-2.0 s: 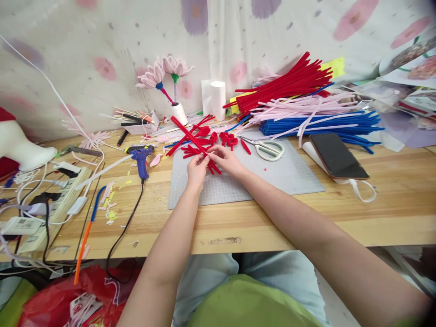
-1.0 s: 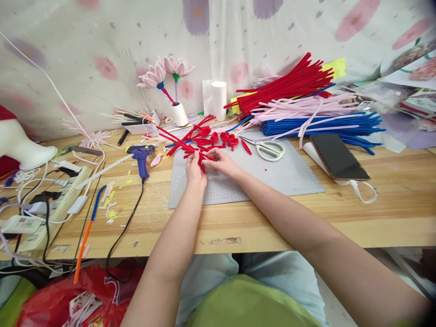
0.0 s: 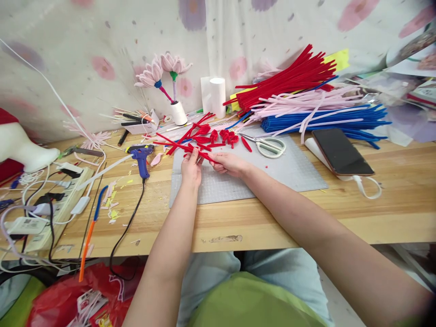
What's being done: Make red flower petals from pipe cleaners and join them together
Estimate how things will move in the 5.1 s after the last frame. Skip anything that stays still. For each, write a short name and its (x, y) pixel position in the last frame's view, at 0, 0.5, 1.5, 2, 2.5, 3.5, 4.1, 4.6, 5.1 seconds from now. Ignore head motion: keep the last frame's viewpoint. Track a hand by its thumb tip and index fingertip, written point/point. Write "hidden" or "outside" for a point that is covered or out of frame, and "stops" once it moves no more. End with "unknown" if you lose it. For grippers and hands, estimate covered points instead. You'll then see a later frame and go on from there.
right hand: (207, 154)/(214, 164) (205, 157)/(212, 165) (206, 157)/(211, 162) (204, 160)/(207, 164) (204, 160)/(209, 163) (206, 162)/(206, 164) (209, 163)/(211, 166) (208, 159)/(211, 166) (209, 159)/(215, 163)

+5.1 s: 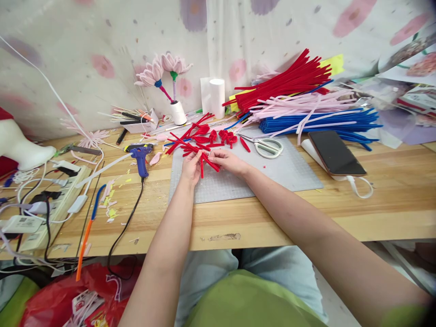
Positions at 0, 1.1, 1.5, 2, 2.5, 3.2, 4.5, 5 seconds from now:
red pipe cleaner petal bundle: (198, 152) (198, 149) (199, 149) (204, 149) (202, 149) (178, 146) (194, 149) (210, 150)
left hand: (203, 150)/(202, 152) (209, 152)/(206, 153) (205, 149)/(203, 155) (207, 150)/(211, 150) (204, 151)/(210, 148) (184, 148)/(187, 149) (206, 153)/(203, 155) unknown

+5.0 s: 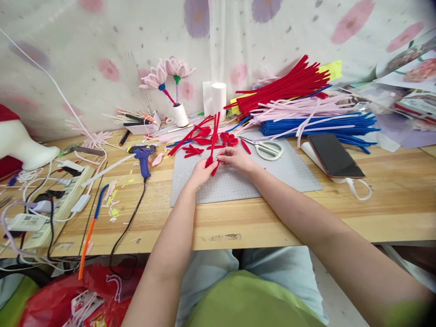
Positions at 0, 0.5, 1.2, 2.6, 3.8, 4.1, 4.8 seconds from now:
red pipe cleaner petal bundle: (212, 152) (217, 152) (214, 150) (215, 149) (223, 149) (226, 148) (215, 149)
right hand: (216, 158)/(219, 158) (221, 165)/(222, 156) (220, 157)/(223, 156) (223, 148)/(227, 149) (219, 152)/(218, 153) (222, 147)/(224, 151) (217, 151)/(217, 151)

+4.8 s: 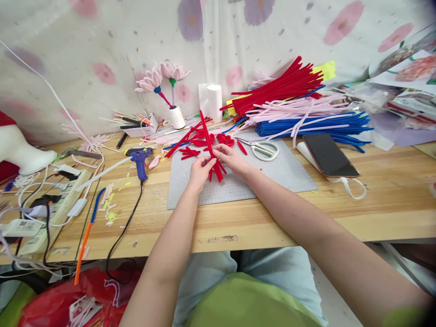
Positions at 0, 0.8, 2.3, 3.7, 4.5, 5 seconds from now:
red pipe cleaner petal bundle: (211, 151) (210, 151) (208, 152) (205, 152) (205, 152) (194, 151)
left hand: (217, 159)/(214, 160) (215, 159)/(213, 160) (211, 161)/(210, 159) (207, 157)/(205, 155) (212, 157)/(211, 157) (200, 153)/(200, 155)
right hand: (213, 152)/(213, 152) (211, 154)/(212, 154) (211, 156)/(217, 156) (210, 162)/(213, 163) (210, 162)/(214, 162) (204, 163)/(205, 169)

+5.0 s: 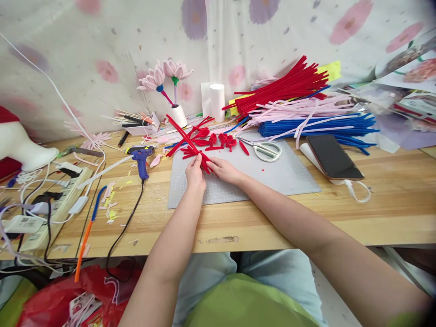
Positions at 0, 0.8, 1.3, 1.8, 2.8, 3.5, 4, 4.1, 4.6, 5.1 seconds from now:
red pipe cleaner petal bundle: (196, 150) (203, 148) (216, 147) (222, 147) stops
left hand: (201, 153)/(201, 154) (206, 152)/(211, 154) (212, 155)/(215, 157) unknown
right hand: (206, 162)/(206, 168) (205, 167)/(208, 170) (214, 157)/(212, 156) (216, 149)/(222, 154) (216, 154)/(218, 156) (216, 151)/(222, 157) (215, 151)/(223, 157) (214, 152)/(224, 157) (218, 149)/(225, 155) (220, 147)/(228, 153)

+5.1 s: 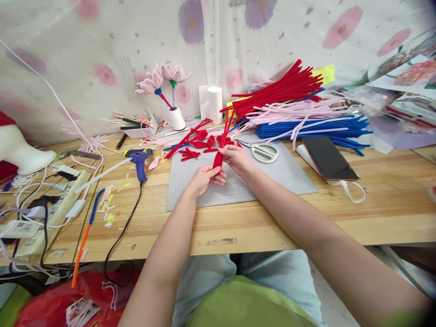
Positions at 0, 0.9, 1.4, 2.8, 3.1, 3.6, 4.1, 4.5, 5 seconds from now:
red pipe cleaner petal bundle: (221, 149) (217, 155) (220, 153) (214, 154) (212, 153) (207, 156) (210, 154) (211, 154) (208, 155)
left hand: (222, 168)/(224, 172) (214, 160)/(220, 165) (218, 160)/(219, 168) (210, 163)/(209, 163) (215, 162)/(217, 166) (207, 160)/(210, 162) (210, 163)/(210, 165) (213, 165)/(216, 167) (216, 165)/(214, 160)
right hand: (218, 149)/(226, 155) (213, 156)/(218, 158) (215, 152)/(222, 157) (211, 158)/(214, 161) (213, 157)/(215, 159) (214, 153)/(213, 145) (210, 157)/(213, 160) (214, 157)/(216, 161) (214, 153)/(212, 155)

